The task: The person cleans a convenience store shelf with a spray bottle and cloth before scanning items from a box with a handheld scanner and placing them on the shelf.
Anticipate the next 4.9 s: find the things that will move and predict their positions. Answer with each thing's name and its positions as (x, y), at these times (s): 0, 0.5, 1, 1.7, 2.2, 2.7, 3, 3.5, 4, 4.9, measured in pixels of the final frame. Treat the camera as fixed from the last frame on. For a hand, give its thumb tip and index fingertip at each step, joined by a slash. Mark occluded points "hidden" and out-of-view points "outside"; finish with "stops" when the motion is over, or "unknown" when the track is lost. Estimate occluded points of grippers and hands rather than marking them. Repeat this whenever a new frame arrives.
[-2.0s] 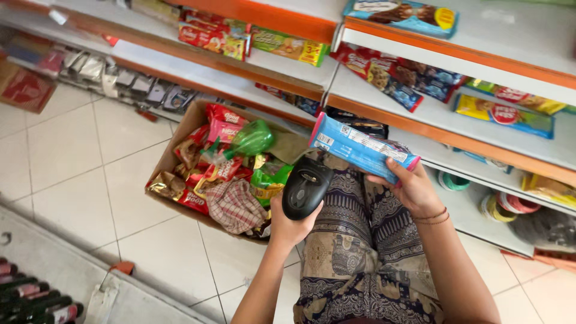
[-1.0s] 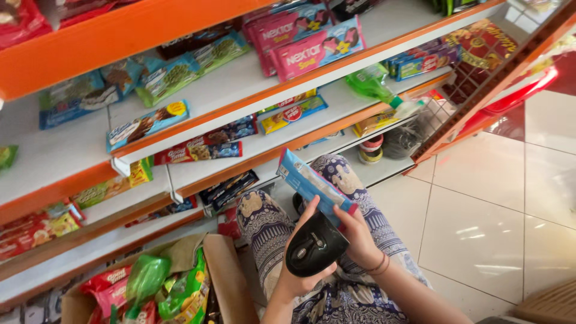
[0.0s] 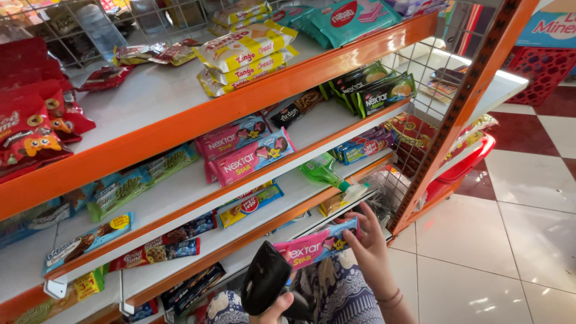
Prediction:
black handheld barcode scanner: (266, 279) (251, 202) (230, 179) (236, 169) (223, 177) (209, 203) (168, 320) outside outside outside
pink and blue Nextar Star pack: (315, 246) (287, 174) (259, 156) (256, 152) (256, 157) (260, 147) stops
left hand: (291, 297)/(279, 259) (267, 212)/(247, 191) (245, 189)/(229, 171) (248, 181)/(233, 161) (235, 188)/(220, 170) (221, 211)/(204, 196) (186, 320)/(169, 317) outside outside outside
right hand: (344, 234)/(360, 205) (311, 162)/(319, 127) (283, 147)/(282, 114) (284, 142)/(276, 120) (282, 144)/(273, 121) (283, 144)/(285, 114) (254, 201)/(253, 178) outside outside outside

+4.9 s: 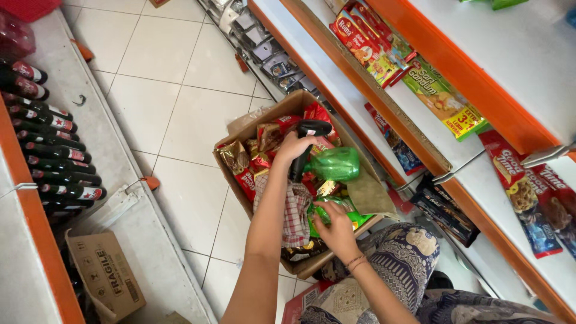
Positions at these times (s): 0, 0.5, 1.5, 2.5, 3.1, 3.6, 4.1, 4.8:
black handheld barcode scanner: (310, 135) (307, 140) (349, 248) (376, 278) outside outside outside outside
pink and blue Nextar Star pack: (321, 141) (327, 140) (326, 180) (424, 282) outside outside outside outside
left hand: (316, 141)/(314, 138) (312, 160)/(300, 138) (342, 267)/(342, 226) (382, 306)/(388, 257) outside outside outside outside
right hand: (316, 216)/(316, 203) (327, 196)/(327, 183) (344, 196)/(333, 180) (439, 312)/(442, 282) outside outside outside outside

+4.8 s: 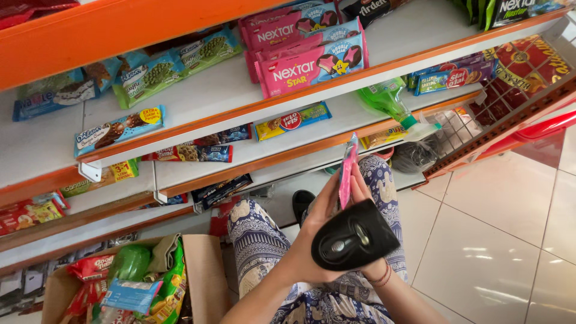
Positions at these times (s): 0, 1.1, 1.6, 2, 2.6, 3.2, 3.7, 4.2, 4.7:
black handheld barcode scanner: (354, 237) (286, 118) (280, 92) (280, 89) (283, 90) (260, 109) (204, 266) outside outside
pink and blue Nextar Star pack: (348, 173) (334, 75) (318, 57) (317, 57) (317, 61) (317, 62) (337, 59) stops
pink and blue Nextar Star pack: (131, 295) (131, 295) (131, 295) (131, 295) (131, 295) (131, 295) (131, 295) (131, 295) (144, 311)
left hand: (358, 260)/(353, 195) (301, 134)/(293, 110) (290, 109)/(283, 86) (287, 105)/(280, 86) (286, 107)/(280, 89) (279, 120)/(265, 99) (218, 270)/(201, 256) outside outside
right hand: (351, 215)/(351, 177) (379, 76)/(386, 58) (362, 53)/(367, 35) (362, 53)/(366, 34) (358, 56)/(364, 35) (362, 45)/(372, 20) (286, 147)/(284, 131) (162, 306)/(144, 302) outside/(118, 318)

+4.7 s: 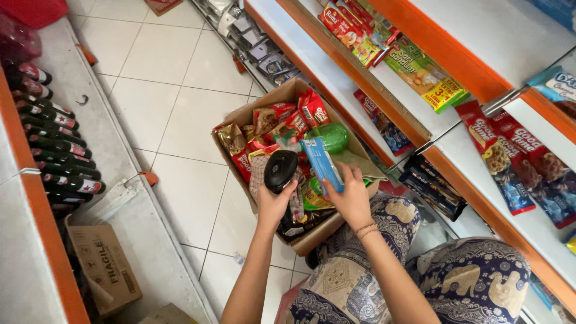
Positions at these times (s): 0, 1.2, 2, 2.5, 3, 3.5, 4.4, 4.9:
black handheld barcode scanner: (280, 171) (399, 214) outside outside outside outside outside outside
pink and blue Nextar Star pack: (322, 165) (443, 214) outside outside outside outside outside outside
left hand: (295, 181)/(293, 176) (407, 237)/(402, 207) outside outside outside outside outside outside
right hand: (325, 181)/(339, 161) (483, 236)/(473, 224) outside outside outside outside outside outside

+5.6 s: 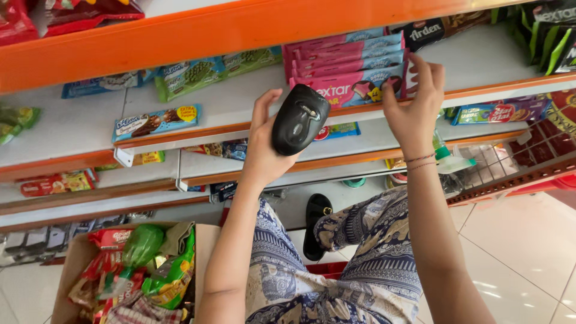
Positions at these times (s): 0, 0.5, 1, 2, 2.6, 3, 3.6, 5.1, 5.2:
black handheld barcode scanner: (299, 120) (173, 244) (136, 310) outside outside outside outside (221, 301) (225, 303)
pink and blue Nextar Star pack: (351, 90) (286, 126) stops
green and yellow snack bag: (171, 273) (171, 273) (171, 273) (119, 289) (74, 298) (64, 300) (71, 316) stops
blue Dilan Waffle pack: hidden hidden hidden hidden outside (154, 322) (152, 283) (247, 234) (250, 237)
left hand: (304, 138)/(297, 116) (193, 249)/(184, 244) (150, 305)/(151, 303) outside/(103, 322) outside outside (153, 321)/(135, 322) (240, 310)/(232, 307) (246, 312)/(238, 309)
right hand: (390, 86)/(406, 59) (285, 164)/(284, 156) (176, 279)/(156, 265) (179, 246)/(152, 228) (183, 271)/(167, 261) (170, 312)/(161, 307) (166, 264)/(167, 262) (262, 246)/(253, 233) (264, 248)/(255, 235)

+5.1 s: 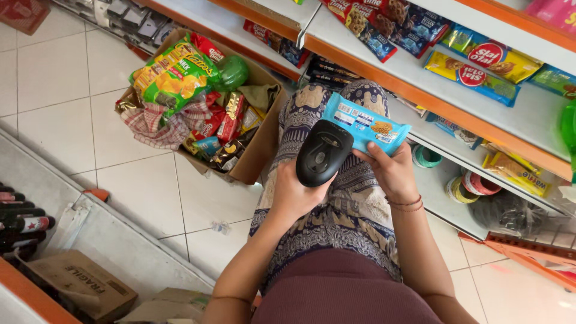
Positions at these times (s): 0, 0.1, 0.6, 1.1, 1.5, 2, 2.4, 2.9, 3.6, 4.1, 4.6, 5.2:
black handheld barcode scanner: (323, 153) (326, 157) (305, 172) (304, 172) (304, 150) (285, 45) outside outside (210, 91) (193, 143) (200, 147) (203, 139)
blue Dilan Waffle pack: (367, 123) (369, 128) (358, 158) (340, 153) (358, 130) (346, 5) outside outside outside hidden hidden hidden
blue and green waffle pack: (207, 146) (207, 146) (207, 146) (207, 146) (207, 146) (207, 146) (207, 146) (207, 146) (207, 146) (207, 146) (212, 129) (217, 109)
left hand: (335, 172)/(326, 165) (339, 177)/(331, 170) (323, 193)/(322, 164) (324, 192)/(320, 166) (325, 169)/(316, 147) (306, 68)/(281, 21) outside outside (227, 106)/(220, 99) (206, 142)/(208, 147) (213, 148)/(207, 149) (220, 145)/(215, 140)
right hand: (370, 144)/(369, 128) (374, 146)/(372, 130) (358, 172)/(364, 165) (379, 172)/(368, 150) (372, 149)/(377, 133) (378, 26)/(389, 14) outside outside outside (219, 122)/(216, 115) (216, 134)/(216, 130) (249, 112)/(248, 110)

